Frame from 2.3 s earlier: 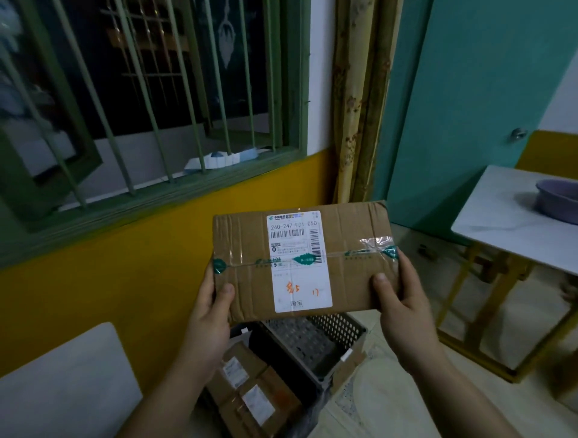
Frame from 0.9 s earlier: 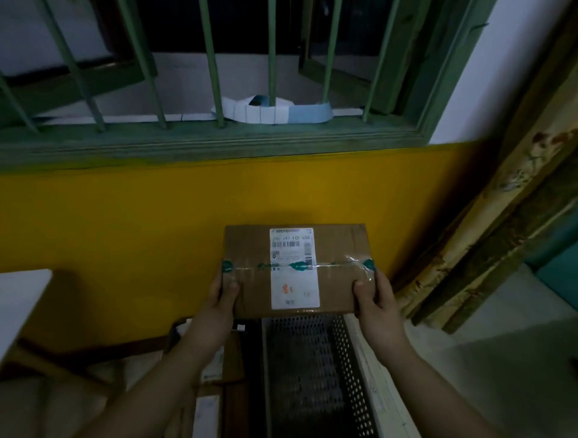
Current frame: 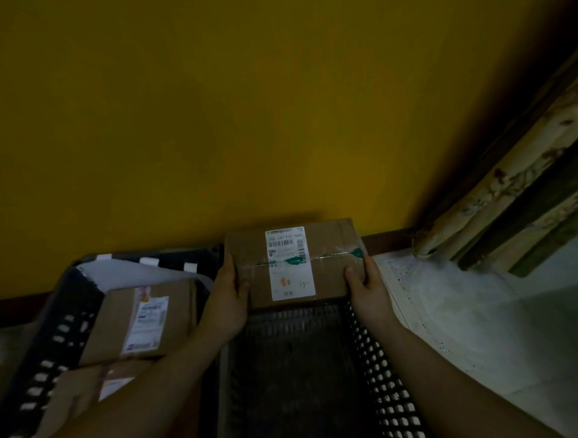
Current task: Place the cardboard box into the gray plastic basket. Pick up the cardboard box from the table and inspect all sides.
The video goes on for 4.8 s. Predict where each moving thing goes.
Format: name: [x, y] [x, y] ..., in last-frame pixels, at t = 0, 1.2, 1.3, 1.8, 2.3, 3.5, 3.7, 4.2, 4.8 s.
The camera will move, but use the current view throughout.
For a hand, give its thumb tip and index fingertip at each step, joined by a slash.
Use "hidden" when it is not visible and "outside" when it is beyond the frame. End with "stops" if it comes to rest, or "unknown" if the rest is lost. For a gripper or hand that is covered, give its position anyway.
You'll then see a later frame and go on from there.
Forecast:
cardboard box with green-printed tape: [294, 264] [286, 296] [286, 296] [283, 293] [284, 294] [288, 298] stops
left hand: [247, 277]/[231, 245] [277, 314]/[253, 290] [281, 317]/[259, 289] [266, 318]/[255, 292] [283, 315]/[268, 286] unknown
right hand: [348, 265]/[356, 246] [311, 307]/[330, 285] [309, 310]/[331, 286] [306, 310]/[327, 284] [306, 307]/[326, 284] unknown

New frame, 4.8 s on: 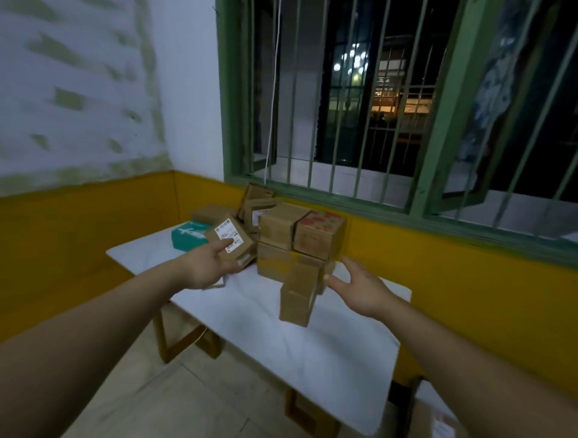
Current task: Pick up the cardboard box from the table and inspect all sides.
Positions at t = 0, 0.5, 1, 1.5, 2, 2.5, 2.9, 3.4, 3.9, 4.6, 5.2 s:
cardboard box with red dots: [320, 235] [320, 235] [320, 235] [323, 238] [328, 185] [330, 153] [344, 155] [334, 142] [323, 144] [321, 150] [314, 152]
left hand: [241, 261]/[235, 238] [230, 218]/[225, 207] [279, 214]/[280, 205] [308, 230]/[310, 215] [301, 179]/[302, 168] [294, 163]/[293, 148] [309, 172]/[302, 146] [285, 150]/[285, 132] [278, 151]/[281, 142] [279, 160]/[277, 139] [276, 157]/[271, 142]
right hand: [323, 270]/[336, 249] [298, 219]/[313, 209] [313, 222]/[331, 229] [324, 225]/[331, 230] [320, 185]/[327, 183] [319, 172]/[337, 154] [335, 169]/[346, 157] [326, 162]/[334, 149] [327, 165]/[335, 155] [322, 153]/[314, 148] [291, 140]/[323, 135]

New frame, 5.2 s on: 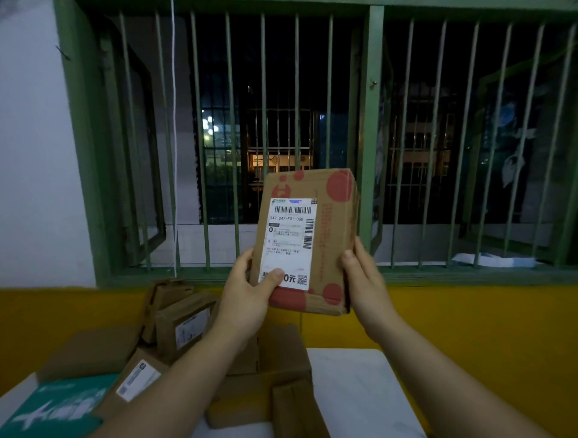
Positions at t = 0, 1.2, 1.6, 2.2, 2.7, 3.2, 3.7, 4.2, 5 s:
cardboard box with red dots: [306, 241] [301, 241] [301, 255] [293, 261] [299, 254] [298, 255] [294, 284] [295, 284] [300, 277]
left hand: [281, 266]/[265, 243] [246, 258]/[253, 237] [243, 258]/[256, 252] [244, 263]/[252, 261] [237, 259]/[256, 253] [239, 259]/[254, 251] [248, 262]/[254, 251] [241, 265]/[253, 273] [246, 263]/[268, 262]
right hand: [334, 246]/[340, 225] [353, 246]/[336, 232] [344, 257]/[339, 232] [334, 267]/[330, 268] [351, 253]/[332, 255] [354, 254]/[335, 250] [339, 254]/[325, 244] [345, 255]/[330, 246] [343, 261]/[322, 261]

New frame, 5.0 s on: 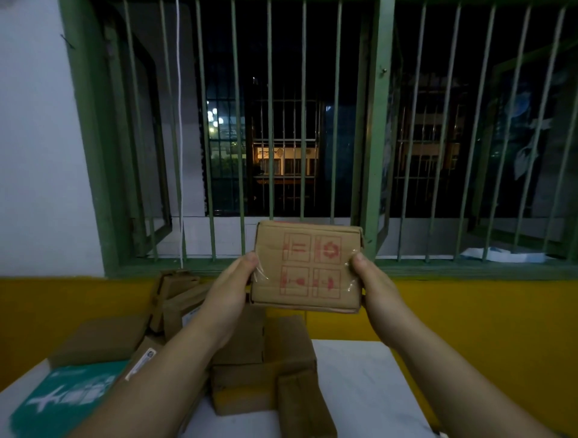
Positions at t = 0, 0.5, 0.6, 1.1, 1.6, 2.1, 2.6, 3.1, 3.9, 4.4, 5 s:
cardboard box with red dots: [307, 267] [300, 267] [299, 268] [298, 266] [294, 258] [295, 263] [292, 264] [287, 266] [300, 262] [298, 264] [293, 268]
left hand: [253, 253]/[275, 252] [240, 250]/[268, 256] [242, 252]/[268, 257] [247, 254]/[261, 264] [249, 264]/[248, 246] [263, 260]/[278, 260] [240, 259]/[270, 266] [256, 266]/[270, 261] [259, 267]/[257, 248] [239, 262]/[263, 262] [248, 269]/[264, 266]
right hand: [351, 252]/[329, 251] [361, 249]/[328, 253] [357, 251]/[328, 250] [353, 254]/[335, 258] [332, 267]/[346, 246] [323, 271]/[326, 246] [333, 262]/[324, 248] [322, 267]/[330, 244] [338, 263]/[345, 238] [353, 263]/[343, 246] [336, 270]/[345, 251]

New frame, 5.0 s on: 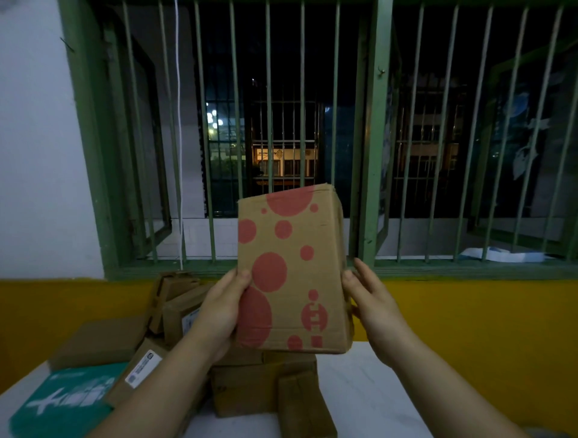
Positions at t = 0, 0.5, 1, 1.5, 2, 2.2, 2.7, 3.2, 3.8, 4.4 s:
cardboard box with red dots: [293, 268] [301, 267] [295, 267] [284, 267] [290, 264] [299, 264] [303, 262] [298, 260] [296, 264] [324, 265]
left hand: [247, 270]/[263, 266] [270, 269]/[271, 249] [250, 263]/[265, 256] [239, 260]/[265, 265] [245, 263]/[261, 259] [248, 267]/[246, 248] [267, 271]/[262, 251] [249, 268]/[266, 260] [240, 268]/[264, 267] [267, 269]/[291, 272]
right hand: [335, 270]/[344, 251] [329, 273]/[332, 255] [332, 268]/[330, 245] [326, 267]/[331, 245] [329, 272]/[347, 253] [334, 274]/[352, 256] [339, 271]/[347, 253] [344, 267]/[345, 245] [351, 269]/[344, 250] [380, 271]/[373, 257]

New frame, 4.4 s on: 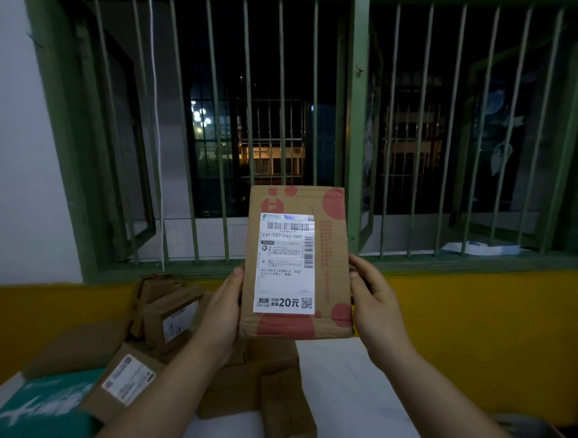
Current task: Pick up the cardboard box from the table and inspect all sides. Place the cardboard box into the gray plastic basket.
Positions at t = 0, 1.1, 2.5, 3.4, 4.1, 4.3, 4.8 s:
cardboard box with red dots: [296, 263] [446, 282] outside outside [568, 431] outside outside
left hand: [239, 269]/[265, 271] [387, 279]/[407, 280] outside outside [541, 429]/[552, 435] outside outside
right hand: [350, 268]/[342, 254] [525, 299]/[477, 292] outside outside outside outside outside

